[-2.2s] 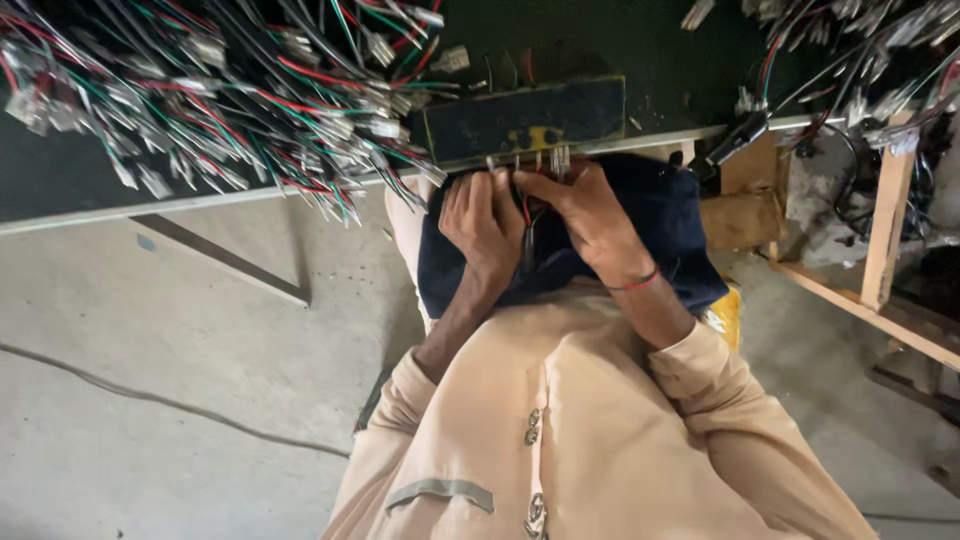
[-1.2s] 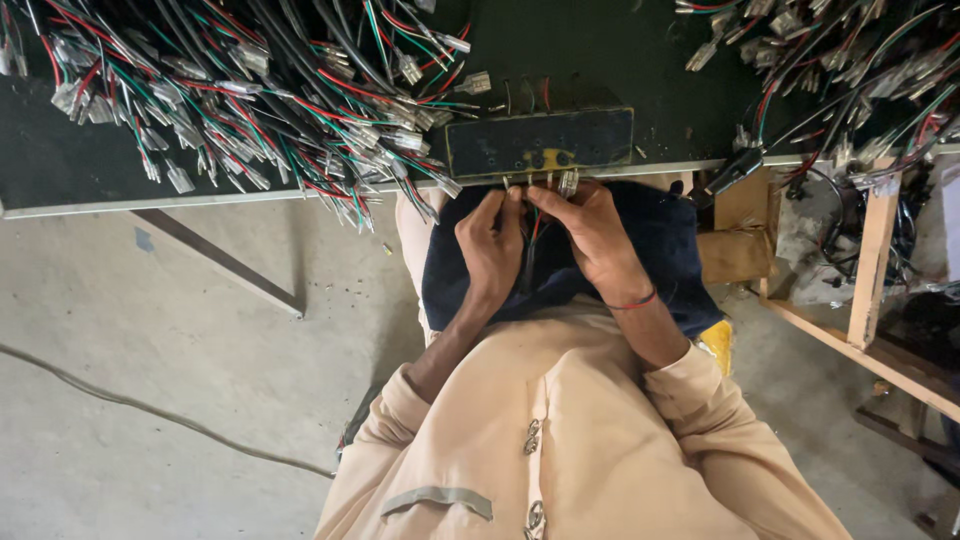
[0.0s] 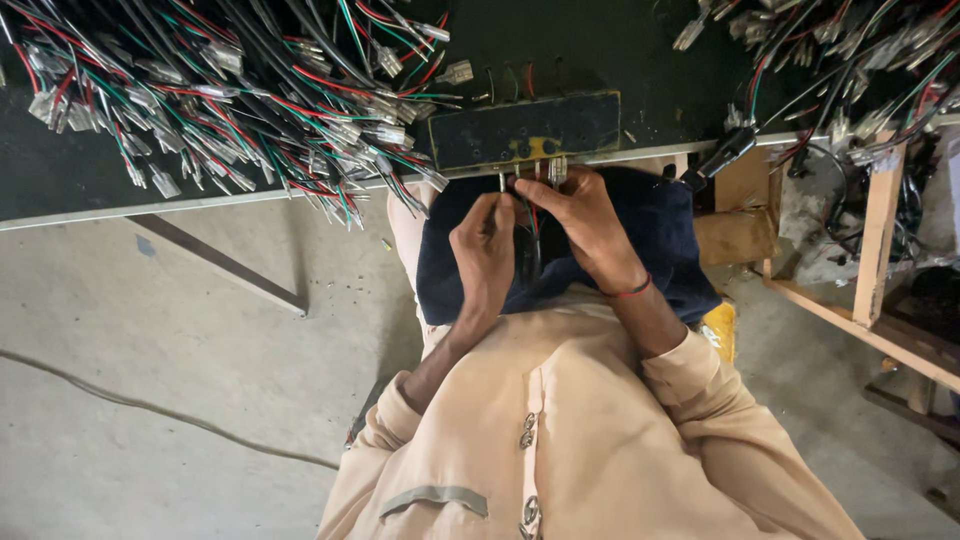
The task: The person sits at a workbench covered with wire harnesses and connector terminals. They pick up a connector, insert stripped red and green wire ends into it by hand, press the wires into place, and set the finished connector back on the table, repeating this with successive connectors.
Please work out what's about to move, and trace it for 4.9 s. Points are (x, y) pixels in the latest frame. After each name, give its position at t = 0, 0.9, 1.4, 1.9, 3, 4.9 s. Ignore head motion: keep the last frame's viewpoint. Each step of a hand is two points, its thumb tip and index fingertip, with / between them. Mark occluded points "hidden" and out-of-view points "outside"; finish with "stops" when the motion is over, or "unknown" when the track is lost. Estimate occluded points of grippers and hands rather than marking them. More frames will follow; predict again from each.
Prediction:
black ignition switch with wire harness: (533, 252) (524, 261) (554, 229) (577, 232) (603, 252) hidden
left hand: (505, 193)/(514, 200) (512, 191)/(523, 190) (653, 221)/(671, 145) (659, 239)/(655, 225) (661, 261)/(682, 240) outside
right hand: (517, 179)/(512, 171) (550, 253)/(516, 233) (662, 215)/(662, 190) (702, 238)/(694, 222) (721, 215)/(714, 190) (592, 78)/(600, 28)

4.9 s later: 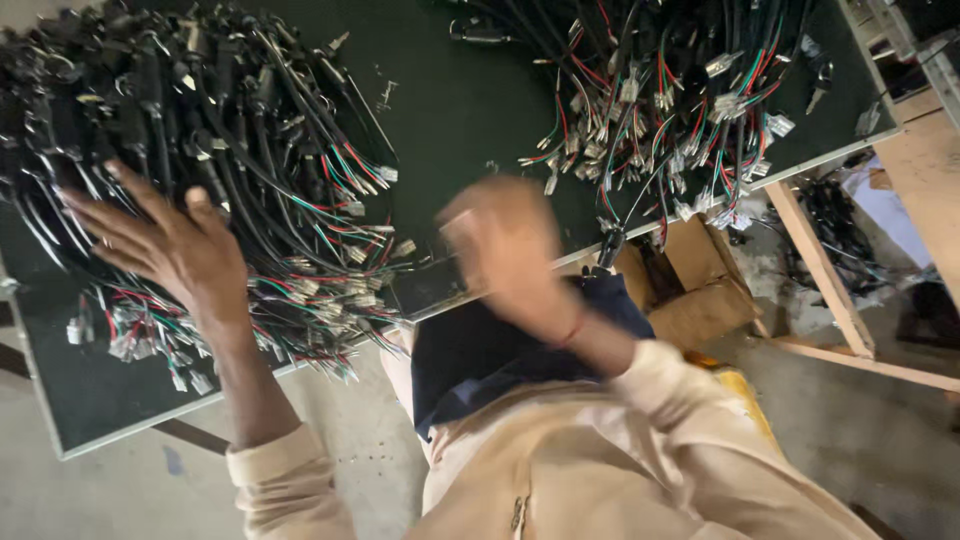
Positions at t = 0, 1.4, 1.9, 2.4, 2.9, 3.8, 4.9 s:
black ignition switch with wire harness: hidden (572, 365) (531, 362) (450, 451) (546, 423) (533, 365) (506, 362)
black ignition switch with keys and cable: (609, 247) (609, 247) (609, 247) (669, 259) (718, 278) hidden hidden
left hand: (186, 188)/(106, 162) (569, 372)/(569, 343) (532, 367)/(537, 358) (422, 497)/(425, 488) (565, 411)/(569, 401) (525, 350)/(521, 343) (486, 335)/(489, 334)
right hand: (459, 243)/(455, 215) (631, 363)/(603, 347) (565, 333)/(561, 336) (647, 249)/(664, 245) (728, 265)/(724, 225) (595, 186)/(600, 173) (527, 441)/(517, 435)

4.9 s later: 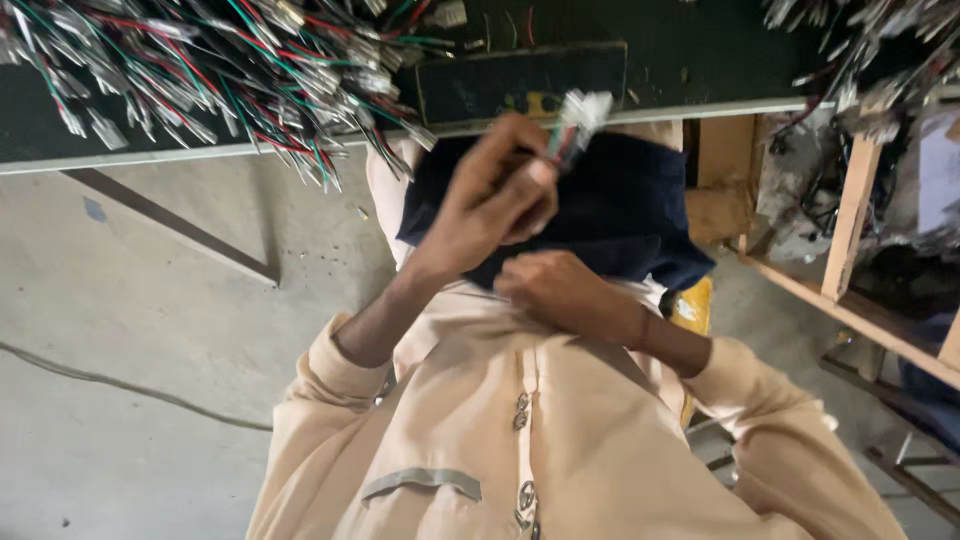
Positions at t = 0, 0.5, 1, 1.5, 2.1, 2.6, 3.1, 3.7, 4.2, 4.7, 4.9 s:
black ignition switch with wire harness: (533, 210) (534, 229) (534, 222) (541, 214) (535, 211) (538, 212) (548, 194) (548, 189) (553, 184) stops
left hand: (537, 173)/(536, 172) (528, 201)/(528, 203) (523, 191)/(525, 199) (533, 187)/(539, 192) (528, 182)/(536, 183) (529, 184)/(538, 186) (541, 161)/(538, 157) (555, 176)/(540, 161) (544, 157)/(542, 155) (541, 147)/(544, 148) (543, 143)/(546, 142)
right hand: (517, 296)/(509, 287) (572, 186)/(562, 170) (560, 148)/(547, 160) (568, 139)/(555, 151) (567, 134)/(544, 146) (567, 136)/(554, 156) (564, 131)/(555, 158) (549, 138)/(547, 146) (556, 139)/(552, 148) (552, 129)/(546, 141) (552, 132)/(545, 136)

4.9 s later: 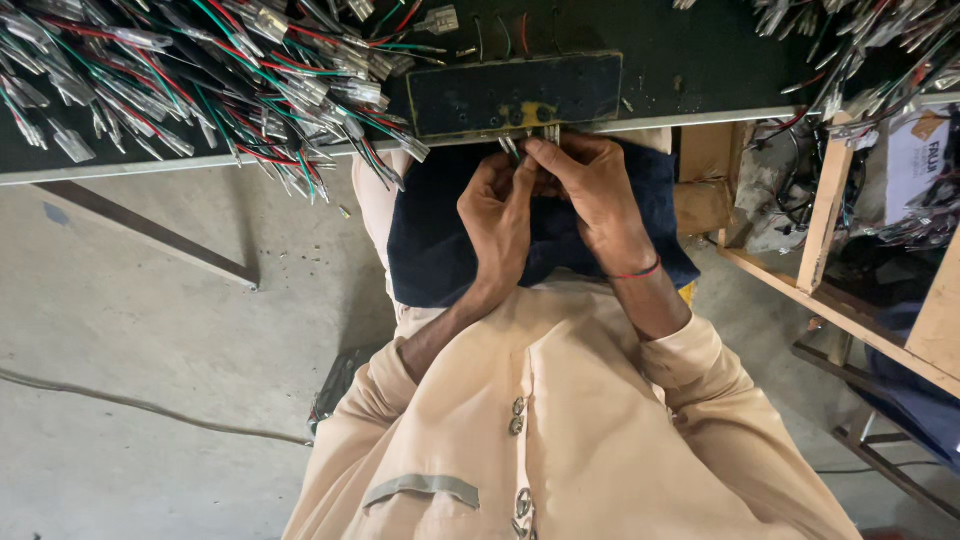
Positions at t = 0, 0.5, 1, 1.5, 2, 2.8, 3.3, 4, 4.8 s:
black ignition switch with wire harness: (537, 192) (532, 192) (529, 192) (528, 188) (521, 193) (517, 199) (511, 200) stops
left hand: (529, 157)/(532, 155) (528, 160)/(526, 153) (519, 162)/(518, 159) (517, 153)/(521, 148) (506, 161)/(512, 168) (505, 157)/(512, 167) (497, 159)/(507, 172) (489, 166)/(495, 182) (493, 151)/(498, 162)
right hand: (538, 146)/(531, 148) (540, 141)/(528, 138) (540, 145)/(528, 155) (545, 144)/(529, 150) (552, 130)/(532, 143) (533, 152)/(522, 160) (518, 160)/(511, 164) (522, 160)/(518, 166) (530, 165)/(523, 167)

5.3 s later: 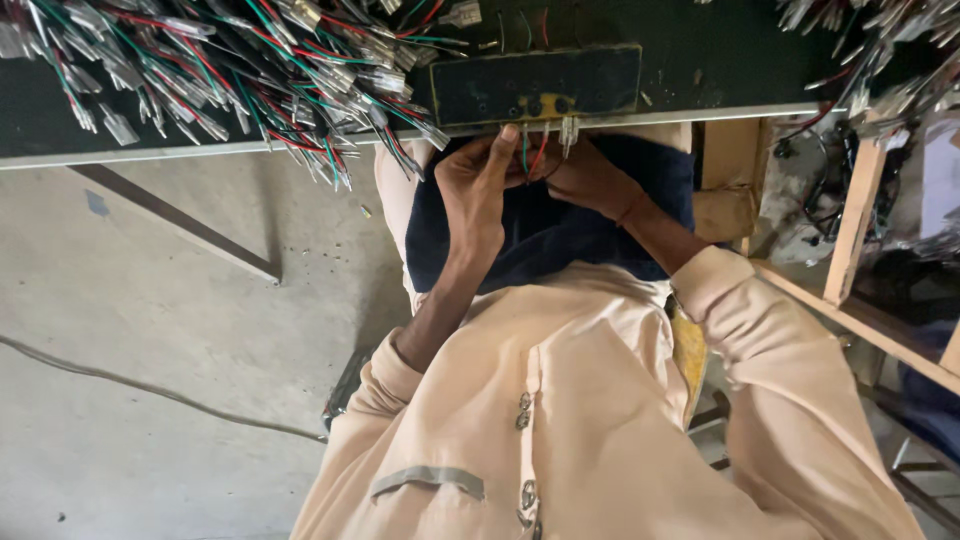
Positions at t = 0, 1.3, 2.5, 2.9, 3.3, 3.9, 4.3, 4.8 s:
black ignition switch with wire harness: (540, 177) (623, 184) (636, 192) (635, 191) (633, 187) (643, 147) (642, 139) (618, 149)
left hand: (510, 120)/(524, 124) (546, 146)/(556, 142) (505, 143)/(538, 153) (506, 150)/(537, 159) (493, 131)/(525, 146) (694, 179)/(744, 119) (719, 188)/(748, 158) (710, 211)/(733, 186)
right hand: (504, 168)/(465, 128) (683, 156)/(687, 123) (727, 234)/(729, 193) (728, 231)/(733, 189) (717, 240)/(731, 195) (724, 214)/(766, 155) (771, 212)/(795, 182) (748, 229)/(758, 239)

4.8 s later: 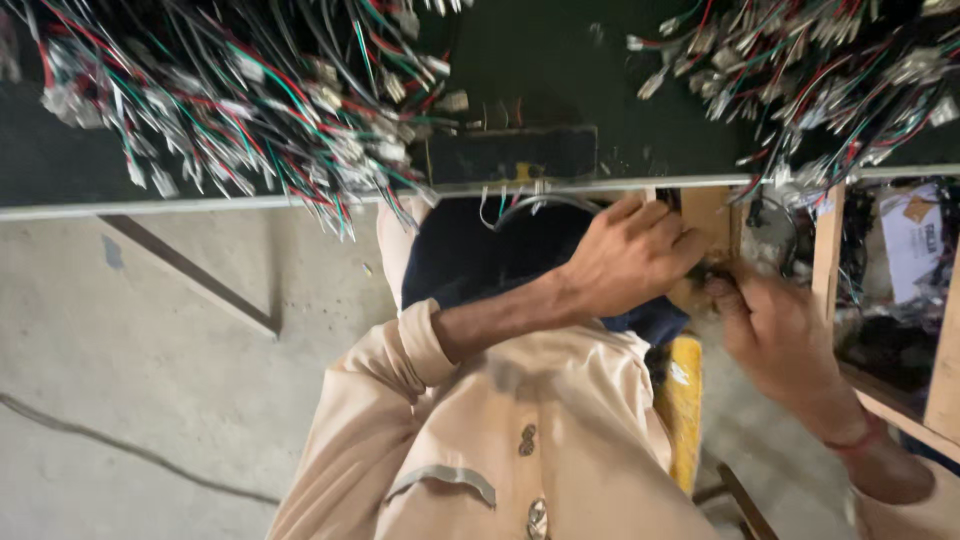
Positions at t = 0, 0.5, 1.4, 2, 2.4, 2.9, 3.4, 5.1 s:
black ignition switch with wire harness: (593, 210) (592, 199) (612, 227) (608, 224) (603, 225) (605, 234) (458, 158) hidden
left hand: (675, 263)/(692, 241) (660, 263)/(675, 242) (631, 247)/(637, 210) (619, 234)/(624, 208) (625, 236)/(622, 211) (615, 248)/(615, 207) (472, 194)/(435, 122) (580, 234)/(608, 202)
right hand: (711, 280)/(721, 288) (698, 277)/(717, 279) (727, 238)/(725, 238) (702, 245)/(707, 223) (694, 240)/(700, 243) (683, 242)/(702, 166) (471, 218)/(477, 197) (794, 25)/outside

